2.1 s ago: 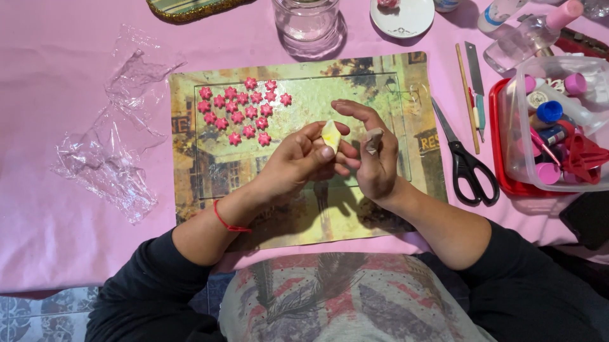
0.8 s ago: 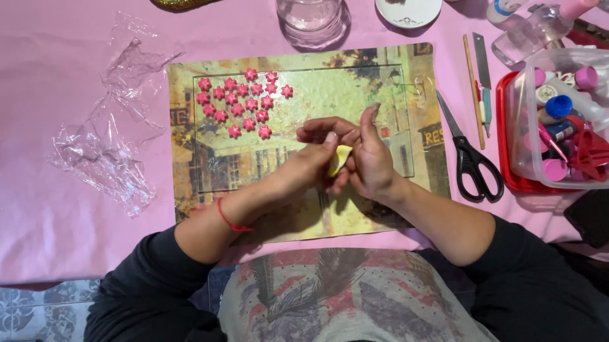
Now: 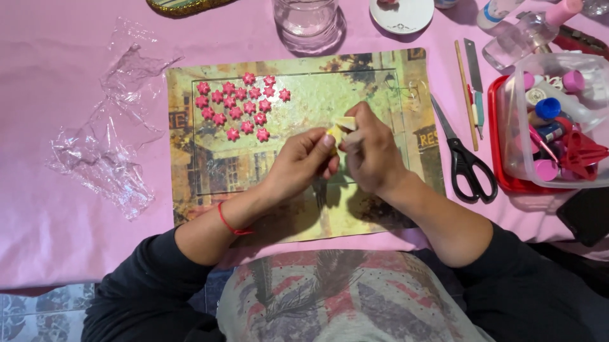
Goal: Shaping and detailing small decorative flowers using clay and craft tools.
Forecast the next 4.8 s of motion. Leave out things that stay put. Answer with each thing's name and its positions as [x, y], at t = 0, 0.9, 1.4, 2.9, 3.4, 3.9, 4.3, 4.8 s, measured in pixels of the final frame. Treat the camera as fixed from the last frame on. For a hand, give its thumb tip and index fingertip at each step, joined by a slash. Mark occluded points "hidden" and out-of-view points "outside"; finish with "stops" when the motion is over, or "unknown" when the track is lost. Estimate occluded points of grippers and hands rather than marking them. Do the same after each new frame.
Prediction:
yellow clay lump: [339, 130] [327, 156] [328, 142] [333, 140] [331, 142] [337, 140] [320, 138] [330, 143]
left hand: [332, 136]/[340, 152] [315, 120]/[345, 154] [321, 122]/[343, 143] [324, 138]/[345, 138] [329, 134]/[344, 139] [332, 142]/[345, 141] [312, 130]/[333, 139] [324, 125]/[338, 153]
right hand: [349, 133]/[342, 133] [333, 127]/[331, 133] [337, 129]/[323, 133] [331, 138]/[324, 136] [339, 144]/[311, 132] [349, 115]/[334, 122] [335, 166]/[312, 118] [333, 136]/[318, 130]

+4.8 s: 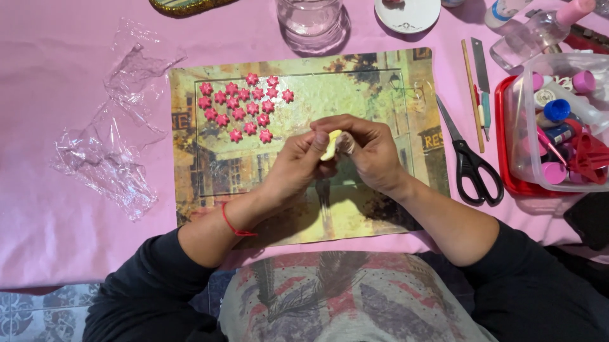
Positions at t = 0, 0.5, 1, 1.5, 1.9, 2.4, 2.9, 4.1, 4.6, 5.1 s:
left hand: [326, 126]/[339, 154] [337, 147]/[340, 163] [317, 128]/[337, 138] [321, 126]/[333, 144] [332, 135]/[337, 145] [334, 139]/[338, 148] [320, 130]/[329, 135] [342, 148]/[342, 150] [333, 137]/[337, 128] [335, 145]/[349, 134]
right hand: [334, 137]/[320, 131] [358, 116]/[344, 131] [329, 148]/[320, 126] [314, 161]/[321, 125] [340, 133]/[329, 134] [348, 120]/[337, 129] [332, 150]/[316, 126] [371, 118]/[341, 106] [368, 161]/[324, 104] [340, 129]/[334, 104]

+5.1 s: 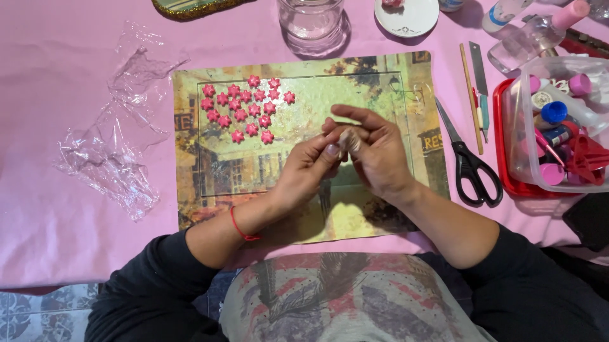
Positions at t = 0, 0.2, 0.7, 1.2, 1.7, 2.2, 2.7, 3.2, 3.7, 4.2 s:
yellow clay lump: [339, 140] [342, 141] [338, 138] [334, 136] [330, 134] [324, 136] [328, 139] [332, 142] [334, 125] [320, 138]
left hand: [335, 145]/[349, 134] [337, 145]/[350, 150] [320, 131]/[333, 143] [330, 151]/[332, 168] [334, 141]/[340, 159] [332, 143]/[339, 162] [333, 143]/[331, 155] [328, 130]/[321, 156] [319, 125]/[330, 145] [321, 127]/[334, 138]
right hand: [340, 129]/[334, 104] [357, 111]/[352, 94] [349, 158]/[321, 100] [328, 140]/[325, 99] [351, 113]/[351, 88] [362, 131]/[316, 111] [338, 138]/[321, 125] [337, 139]/[334, 133] [341, 134]/[345, 126] [337, 137]/[339, 124]

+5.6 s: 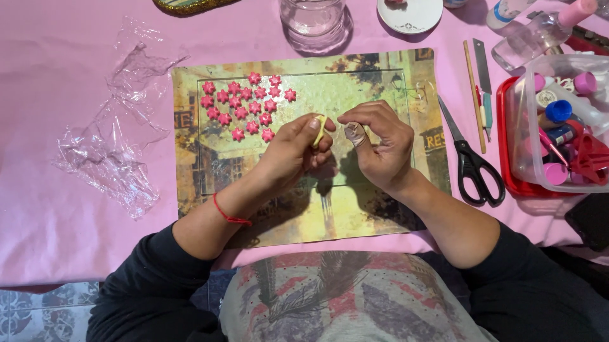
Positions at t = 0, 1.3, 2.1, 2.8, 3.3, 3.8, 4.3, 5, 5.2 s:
yellow clay lump: [320, 130] [333, 132] [319, 137] [330, 139] [337, 140] [322, 145] [341, 150] [325, 148] [329, 146]
left hand: [314, 120]/[329, 127] [328, 149]/[322, 144] [299, 116]/[306, 154] [350, 175]/[343, 125] [338, 151]/[347, 128] [315, 132]/[330, 139] [339, 158]/[350, 131] [321, 132]/[336, 139] [320, 133]/[337, 144]
right hand: [349, 122]/[339, 122] [336, 126]/[327, 160] [329, 134]/[350, 156] [349, 123]/[346, 161] [341, 122]/[340, 159] [330, 132]/[338, 174] [347, 128]/[338, 160] [343, 142]/[327, 176] [340, 138]/[327, 175]

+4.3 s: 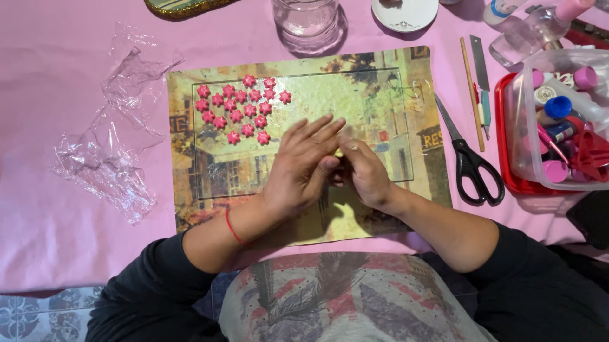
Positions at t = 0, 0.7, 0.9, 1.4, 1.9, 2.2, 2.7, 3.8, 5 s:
yellow clay lump: [339, 152] [323, 150] [327, 148] [323, 147] [341, 146] [331, 155] [320, 151] [321, 151] [294, 121]
left hand: [337, 160]/[348, 133] [319, 134]/[334, 141] [318, 135]/[335, 146] [317, 143]/[335, 146] [329, 162]/[356, 120] [336, 161]/[349, 128] [319, 128]/[335, 154] [318, 130]/[334, 151] [289, 116]/[306, 129]
right hand: [345, 130]/[337, 162] [341, 144]/[325, 178] [338, 139]/[326, 176] [329, 154]/[321, 183] [353, 138]/[341, 163] [342, 137]/[341, 176] [330, 159]/[310, 179] [318, 184]/[317, 186] [538, 86]/[558, 89]

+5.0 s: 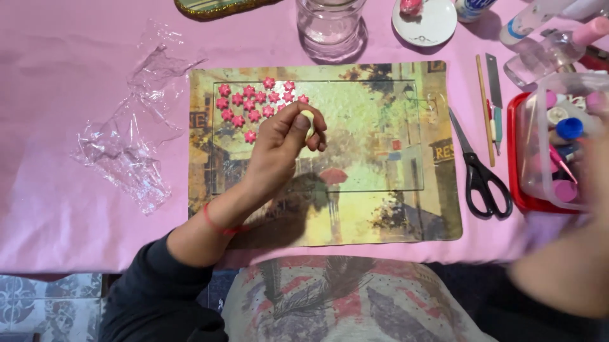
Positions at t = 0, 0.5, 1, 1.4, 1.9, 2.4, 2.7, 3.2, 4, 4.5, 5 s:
yellow clay lump: [307, 122] [293, 191] [295, 201] hidden hidden hidden hidden hidden hidden hidden hidden
clear plastic tub of craft supplies: [573, 141] [573, 141] [459, 159] [407, 167] [356, 171] stops
small bottle with blue cap: [568, 130] [568, 130] [568, 130] [568, 130] [568, 130] [333, 180] [341, 150] [340, 155] [330, 170] [325, 179] [325, 179]
small jar of yellow-orange colouring: hidden hidden hidden hidden hidden hidden hidden hidden [318, 182] [296, 187] [274, 192]
left hand: [303, 116]/[318, 129] [290, 182]/[303, 188] [296, 198]/[308, 204] [305, 177]/[285, 203] [313, 177]/[292, 188] [329, 184]/[306, 178] [324, 178]/[308, 174] [322, 174]/[320, 182] [340, 174]/[302, 162] [332, 160]/[293, 158] [283, 175]/[250, 177]

